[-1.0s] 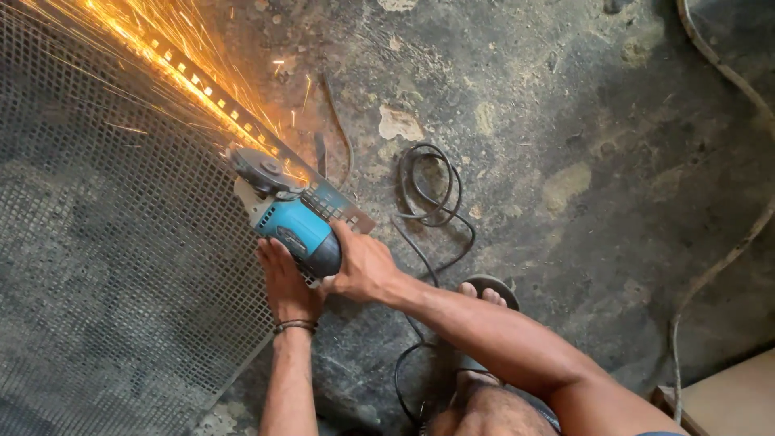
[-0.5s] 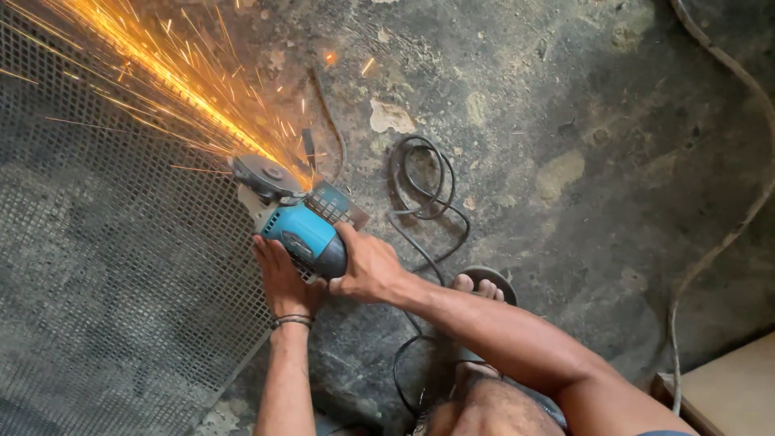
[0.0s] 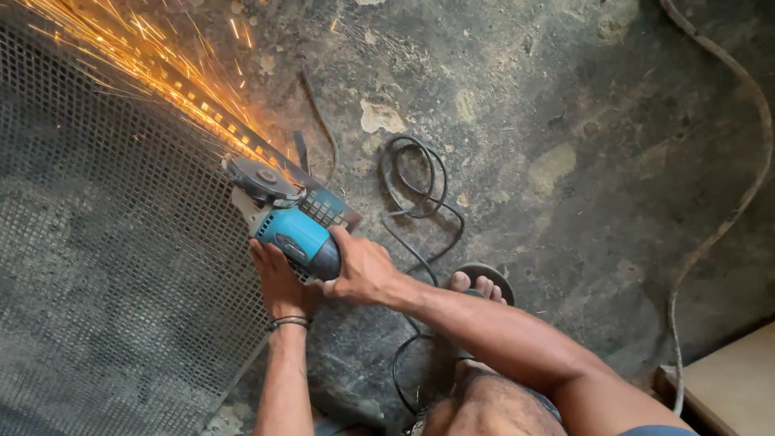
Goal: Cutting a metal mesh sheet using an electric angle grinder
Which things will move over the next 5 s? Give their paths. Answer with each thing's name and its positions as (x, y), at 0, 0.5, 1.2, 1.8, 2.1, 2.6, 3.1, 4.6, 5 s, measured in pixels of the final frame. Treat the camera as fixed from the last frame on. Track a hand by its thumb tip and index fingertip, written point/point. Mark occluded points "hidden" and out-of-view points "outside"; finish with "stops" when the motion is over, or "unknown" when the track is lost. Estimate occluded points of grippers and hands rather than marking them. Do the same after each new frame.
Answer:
blue and black corded angle grinder: (286, 225) (290, 230) (307, 235) (310, 239) (314, 242) (320, 245) (328, 250) (348, 259) (349, 261)
right hand: (325, 287)/(327, 238) (331, 288)/(334, 240) (347, 296)/(348, 251) (350, 299)/(352, 253) (358, 301)/(356, 255) (364, 307)/(363, 260) (373, 313)/(369, 264) (392, 322)/(386, 276) (393, 325)/(388, 279)

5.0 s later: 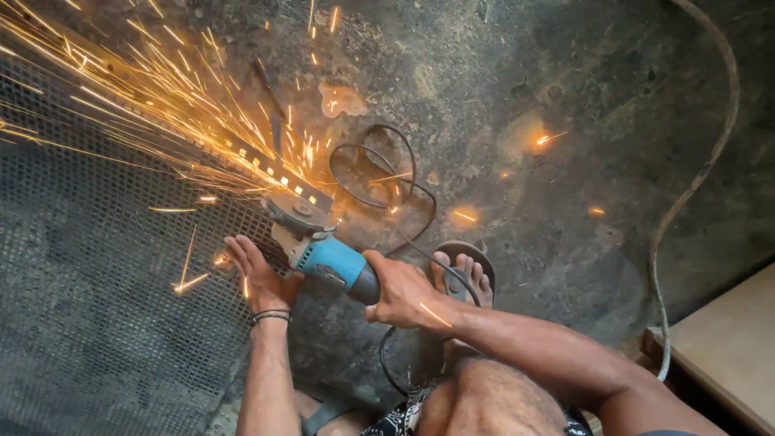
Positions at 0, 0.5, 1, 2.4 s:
blue and black corded angle grinder: (322, 252) (324, 251) (326, 253) (404, 77)
left hand: (298, 278)/(239, 236) (298, 278)/(239, 236) (297, 279)/(238, 237) (450, 281)/(431, 280)
right hand: (370, 312)/(365, 267) (372, 309)/(365, 266) (375, 312)/(367, 263) (424, 165)/(430, 131)

